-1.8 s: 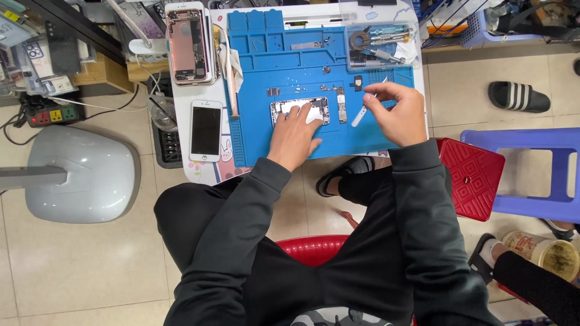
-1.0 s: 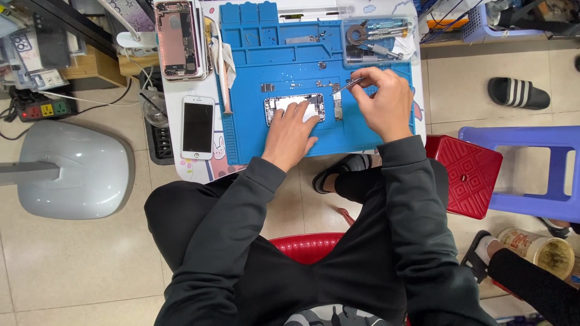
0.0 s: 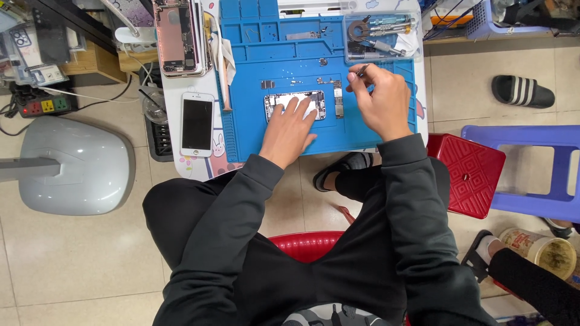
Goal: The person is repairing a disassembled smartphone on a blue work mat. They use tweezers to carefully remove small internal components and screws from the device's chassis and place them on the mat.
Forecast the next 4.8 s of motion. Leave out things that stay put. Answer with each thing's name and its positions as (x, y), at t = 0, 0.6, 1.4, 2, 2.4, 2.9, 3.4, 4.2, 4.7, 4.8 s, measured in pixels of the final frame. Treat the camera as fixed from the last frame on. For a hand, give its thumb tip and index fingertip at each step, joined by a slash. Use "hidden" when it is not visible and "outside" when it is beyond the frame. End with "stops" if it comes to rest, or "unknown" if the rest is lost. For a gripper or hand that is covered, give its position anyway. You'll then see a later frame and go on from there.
metal tweezers: (361, 72) (356, 74) (361, 68) (358, 62) (331, 82) (327, 95) (333, 93) (341, 83) stops
left hand: (314, 134)/(315, 113) (304, 110)/(307, 113) (289, 85)/(299, 84) (278, 71)/(289, 67) (279, 68)/(290, 68) (284, 74)/(297, 73) (288, 77)/(300, 76) stops
right hand: (353, 73)/(349, 73) (349, 74)/(345, 75) (342, 64)/(342, 61) (330, 63)/(332, 58) (308, 78)/(309, 72) (308, 86)/(306, 80) (312, 86)/(309, 85) (318, 79)/(315, 80) stops

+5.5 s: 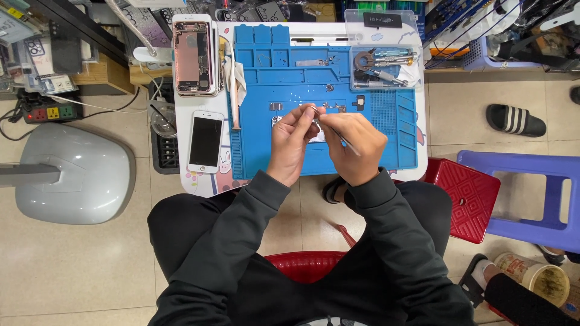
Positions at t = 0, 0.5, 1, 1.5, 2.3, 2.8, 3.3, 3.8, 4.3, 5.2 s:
metal tweezers: (339, 136) (346, 137) (324, 154) (312, 152) (312, 152) (311, 153) (324, 145) (384, 104) (352, 114) (343, 116)
left hand: (310, 111)/(316, 105) (316, 110)/(319, 107) (291, 122)/(292, 118) (284, 150)/(285, 144) (283, 145)/(287, 143) (283, 145)/(286, 143) (287, 149)/(286, 145) (334, 165)/(324, 129) (333, 169)/(321, 136) (329, 172)/(321, 136)
right hand: (321, 119)/(317, 118) (327, 119)/(321, 121) (316, 152)/(313, 151) (307, 153)/(303, 150) (307, 153)/(301, 150) (307, 153)/(302, 149) (313, 145)/(309, 140) (376, 105)/(381, 87) (351, 116)/(345, 111) (343, 119)/(341, 115)

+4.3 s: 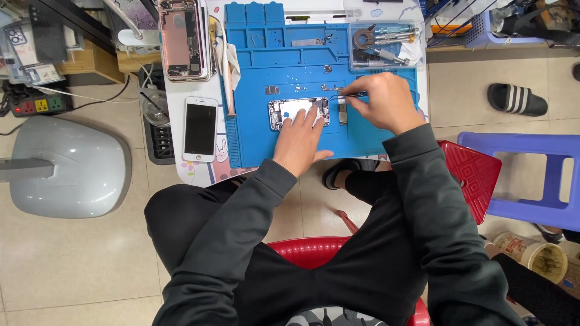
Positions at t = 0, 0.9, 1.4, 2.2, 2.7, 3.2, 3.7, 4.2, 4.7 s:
metal tweezers: (352, 95) (341, 93) (341, 97) (341, 98) (337, 100) (331, 99) (332, 98) (292, 61) (279, 48)
right hand: (350, 97)/(345, 93) (342, 101)/(340, 97) (341, 103)/(338, 99) (341, 100)/(341, 98) (339, 101)/(341, 101) (340, 102)/(339, 99) (341, 99)/(338, 96) (316, 61)/(317, 60) (313, 52)/(316, 53)

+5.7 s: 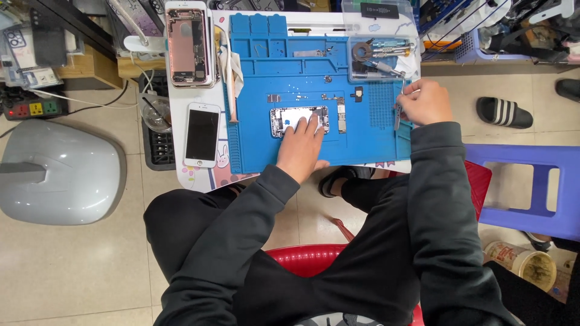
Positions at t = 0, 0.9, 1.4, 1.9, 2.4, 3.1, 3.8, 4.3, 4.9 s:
silver precision screwdriver: (385, 68) (382, 65) (389, 63) (358, 116) (343, 116) (336, 119) (328, 119) stops
right hand: (400, 99)/(402, 96) (380, 65)/(380, 60) (386, 66)/(394, 60) (349, 119)/(346, 114) (335, 117)/(337, 115) (331, 118)/(333, 114) (330, 123)/(329, 120) (337, 109)/(337, 106) (336, 115)/(330, 100)

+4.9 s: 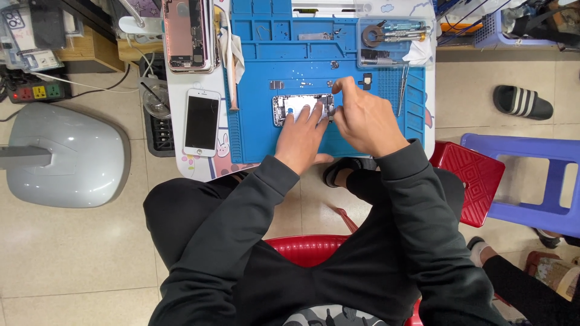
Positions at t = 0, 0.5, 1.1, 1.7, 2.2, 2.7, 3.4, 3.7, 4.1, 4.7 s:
right hand: (341, 106)/(336, 90) (337, 108)/(335, 95) (340, 116)/(333, 95) (340, 118)/(333, 101) (343, 118)/(334, 103) (340, 118)/(335, 105) (336, 115)/(333, 105) (339, 115)/(335, 106) (341, 118)/(335, 107) (342, 118)/(339, 110)

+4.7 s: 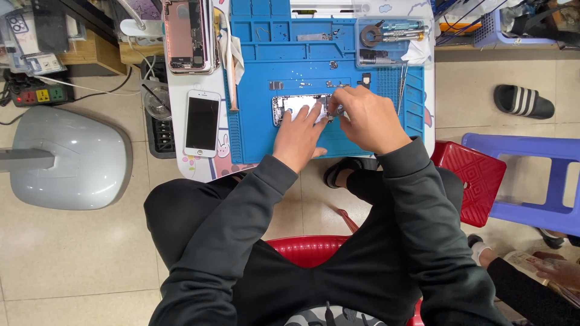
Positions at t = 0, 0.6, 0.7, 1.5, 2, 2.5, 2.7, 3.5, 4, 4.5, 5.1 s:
silver precision screwdriver: (334, 111) (333, 113) (332, 115) (333, 113) (333, 114) (343, 111) (352, 106) (342, 113) (342, 113) (342, 113) (331, 113)
left hand: (326, 152)/(324, 120) (327, 152)/(324, 120) (327, 152)/(324, 119) (326, 151)/(324, 120) (327, 151)/(325, 120) (326, 151)/(325, 119) (327, 152)/(325, 118) (322, 150)/(324, 121) (318, 145)/(325, 121) (317, 140)/(324, 120) (316, 141)/(322, 118)

